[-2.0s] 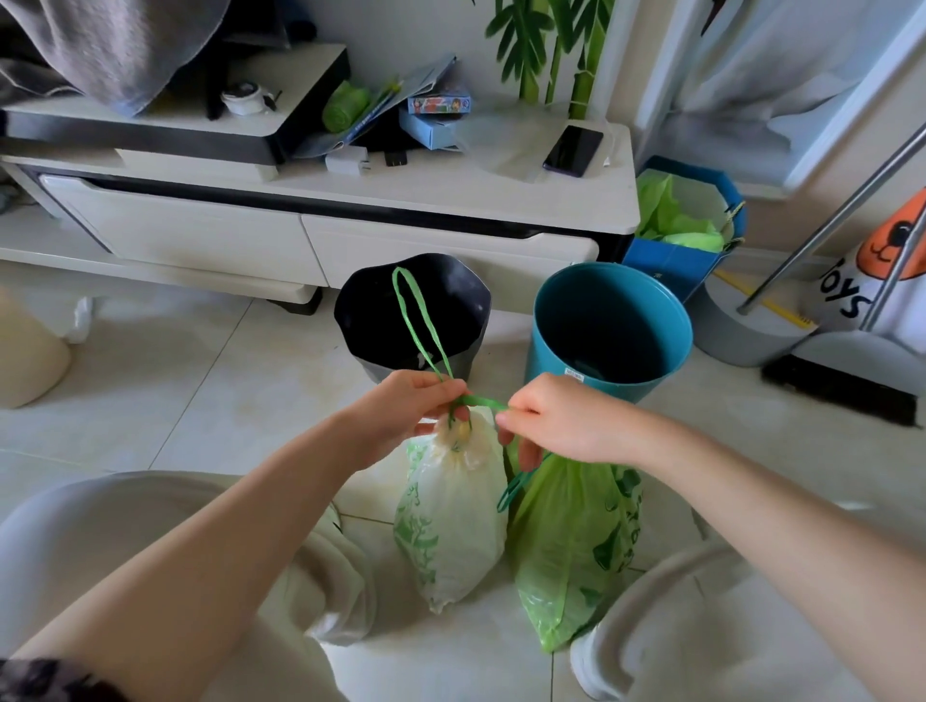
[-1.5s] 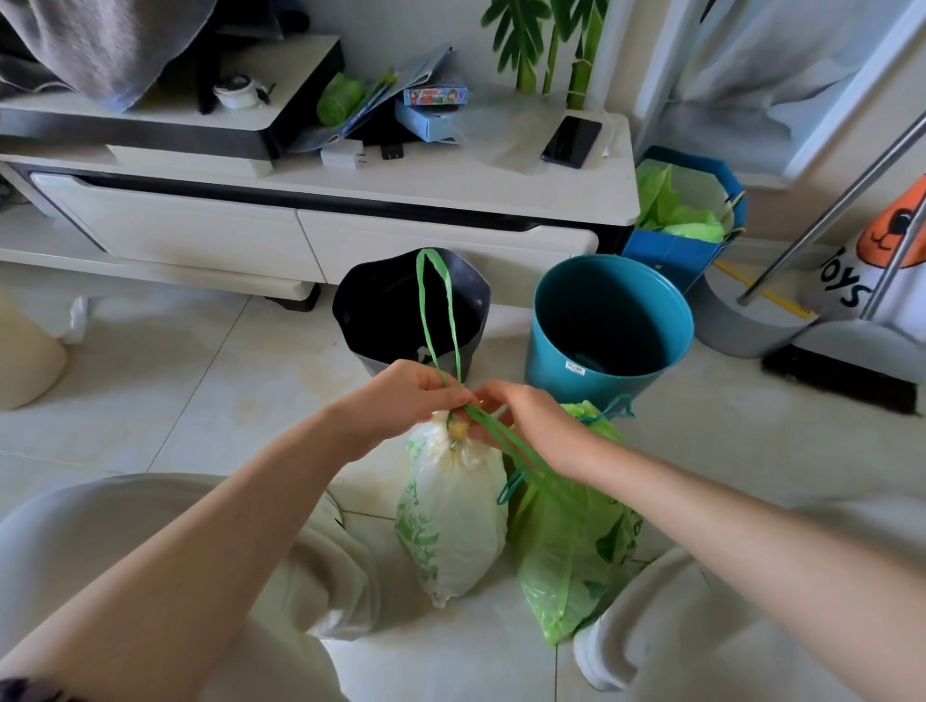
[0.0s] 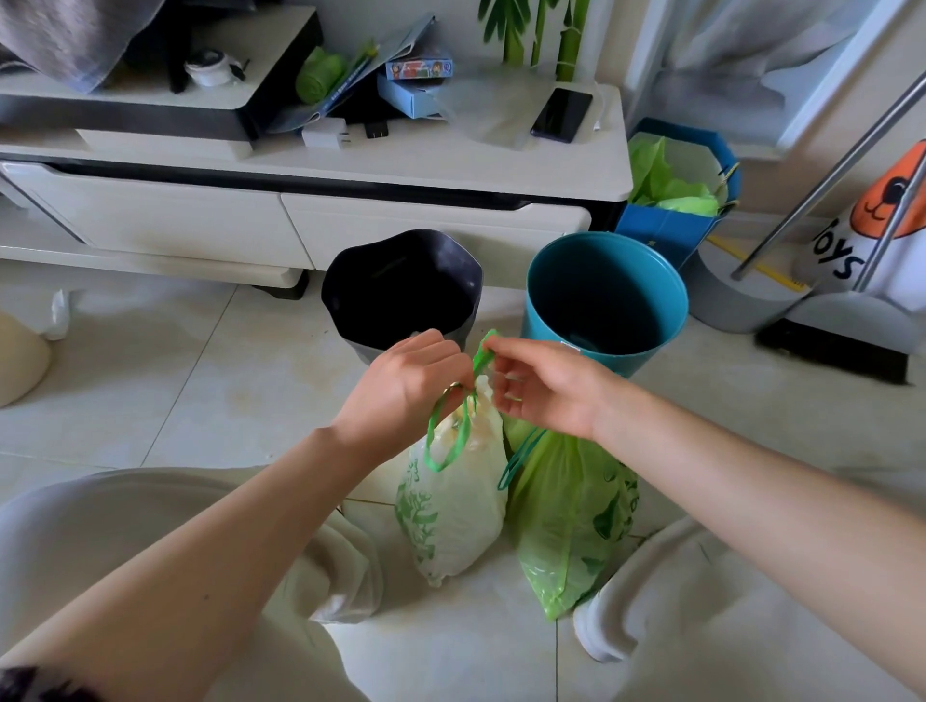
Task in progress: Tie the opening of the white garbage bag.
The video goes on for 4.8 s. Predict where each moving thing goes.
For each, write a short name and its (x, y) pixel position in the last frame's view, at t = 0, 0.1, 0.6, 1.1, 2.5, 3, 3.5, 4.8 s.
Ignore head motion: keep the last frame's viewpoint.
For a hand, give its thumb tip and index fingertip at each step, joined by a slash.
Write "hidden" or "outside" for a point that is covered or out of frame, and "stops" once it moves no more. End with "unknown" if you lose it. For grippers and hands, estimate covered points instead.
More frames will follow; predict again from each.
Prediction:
white garbage bag with green print: (453, 489) (453, 490) (458, 485) (461, 483) (462, 487) (463, 479) (466, 471) (455, 482)
green garbage bag: (570, 507) (570, 507) (570, 507) (570, 507) (570, 507) (570, 507) (588, 488) (576, 515)
left hand: (459, 375)/(456, 388) (457, 375)/(454, 389) (457, 418)/(460, 413) (419, 422)/(415, 416) (469, 300)/(475, 306) (463, 285)/(462, 291) (472, 279)/(476, 282) (466, 302)/(468, 305)
right hand: (482, 345)/(488, 352) (499, 329)/(492, 333) (542, 341)/(540, 350) (561, 324)/(556, 338) (495, 325)/(481, 335) (623, 377)/(623, 400) (627, 351)/(621, 355) (546, 417)/(558, 422)

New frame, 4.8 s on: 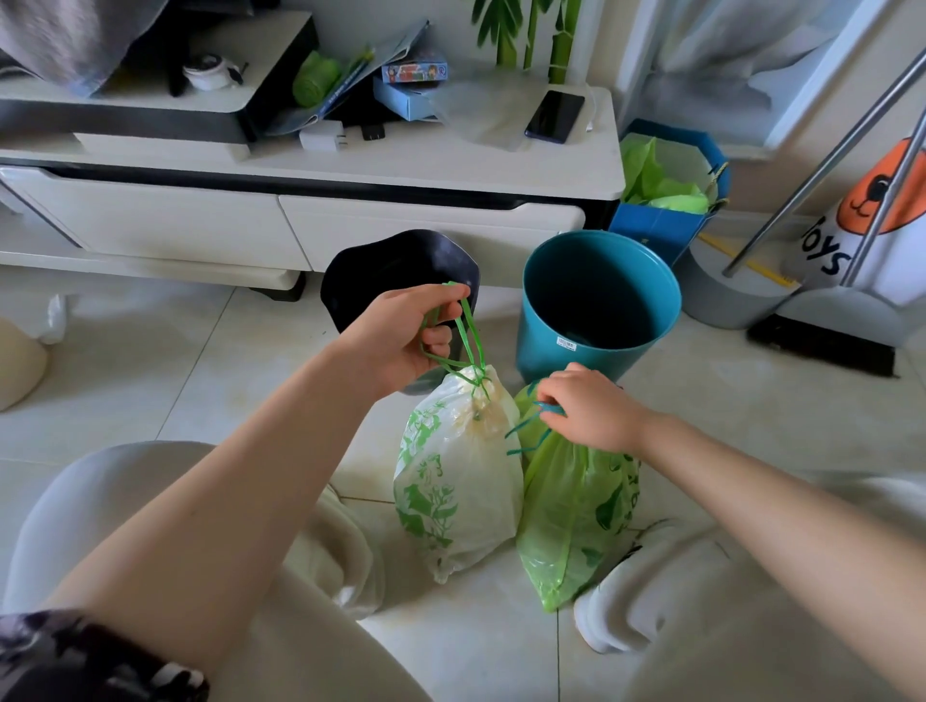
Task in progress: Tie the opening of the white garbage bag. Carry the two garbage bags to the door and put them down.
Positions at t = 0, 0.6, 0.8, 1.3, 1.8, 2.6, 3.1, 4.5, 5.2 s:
white garbage bag with green print: (457, 472) (530, 493) (622, 484) (834, 413) outside hidden hidden hidden hidden
green garbage bag: (576, 495) (861, 657) outside outside outside hidden hidden hidden hidden
left hand: (465, 296)/(467, 299) (649, 274)/(655, 288) (769, 223)/(786, 245) outside outside unknown
right hand: (545, 410)/(556, 415) (797, 289)/(845, 294) outside outside outside unknown

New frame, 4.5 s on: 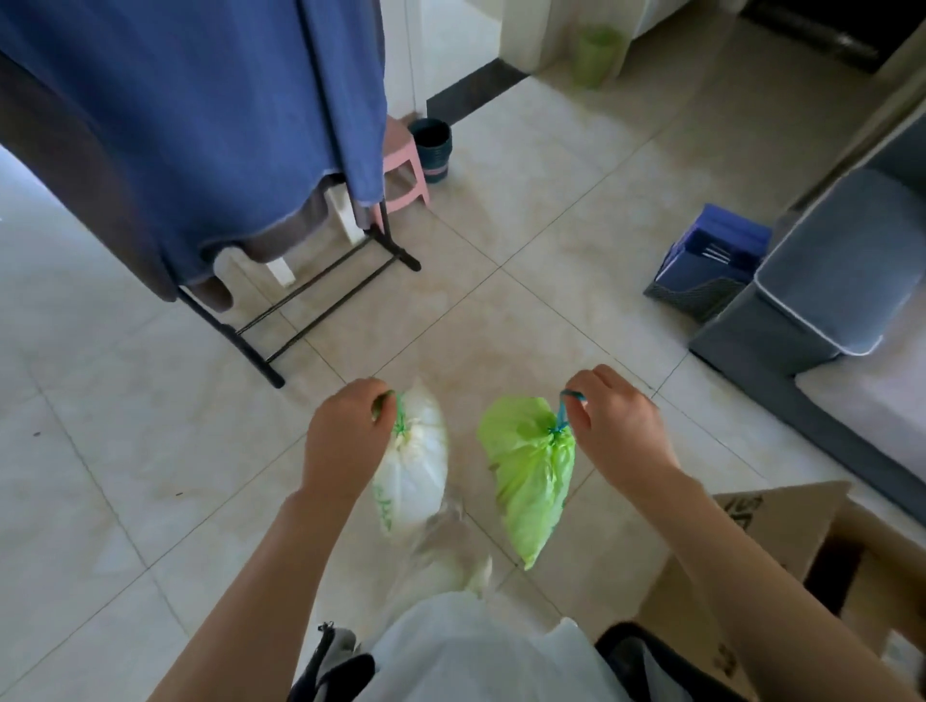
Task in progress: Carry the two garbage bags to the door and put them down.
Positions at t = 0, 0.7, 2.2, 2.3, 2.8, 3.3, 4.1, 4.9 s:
white garbage bag with green print: (412, 463) (523, 171) outside outside outside outside outside outside
green garbage bag: (530, 469) (611, 183) outside outside outside outside outside outside
left hand: (384, 398)/(386, 400) (513, 109)/(511, 115) outside outside outside outside outside outside
right hand: (575, 398)/(576, 402) (660, 139)/(657, 147) outside outside outside outside outside outside

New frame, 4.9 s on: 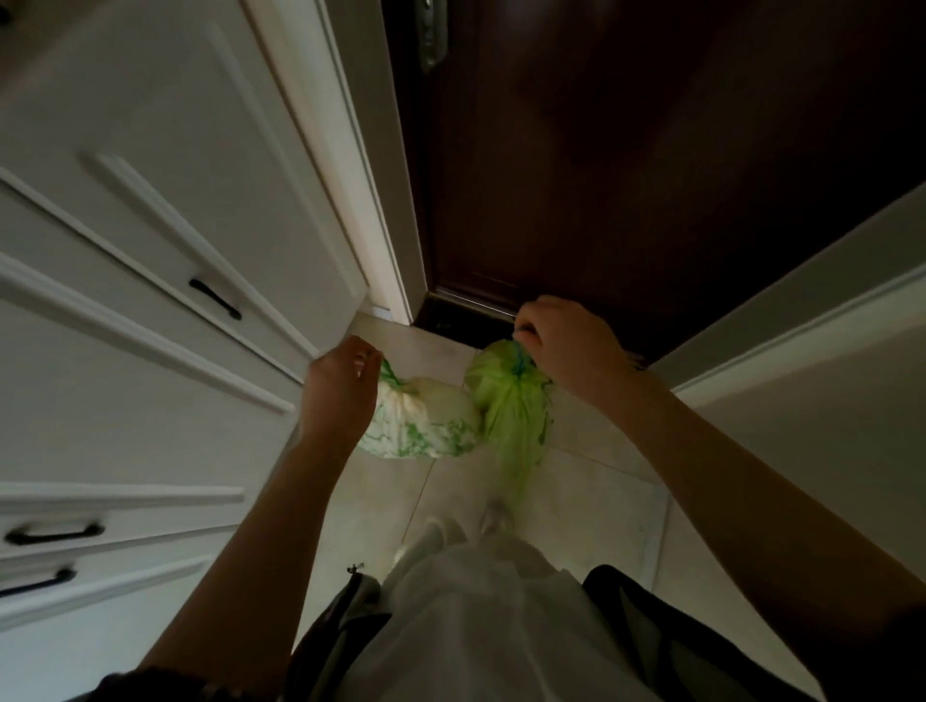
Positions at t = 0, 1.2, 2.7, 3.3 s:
white garbage bag with green print: (420, 420) (411, 328) (391, 294) (389, 285)
green garbage bag: (511, 405) (450, 283) (432, 280) (435, 280)
left hand: (370, 353)/(374, 357) (384, 336)/(385, 344) (351, 260)/(355, 258) (368, 270)/(364, 265)
right hand: (517, 325)/(519, 329) (468, 271)/(471, 275) (426, 214)/(423, 214) (434, 224)/(430, 225)

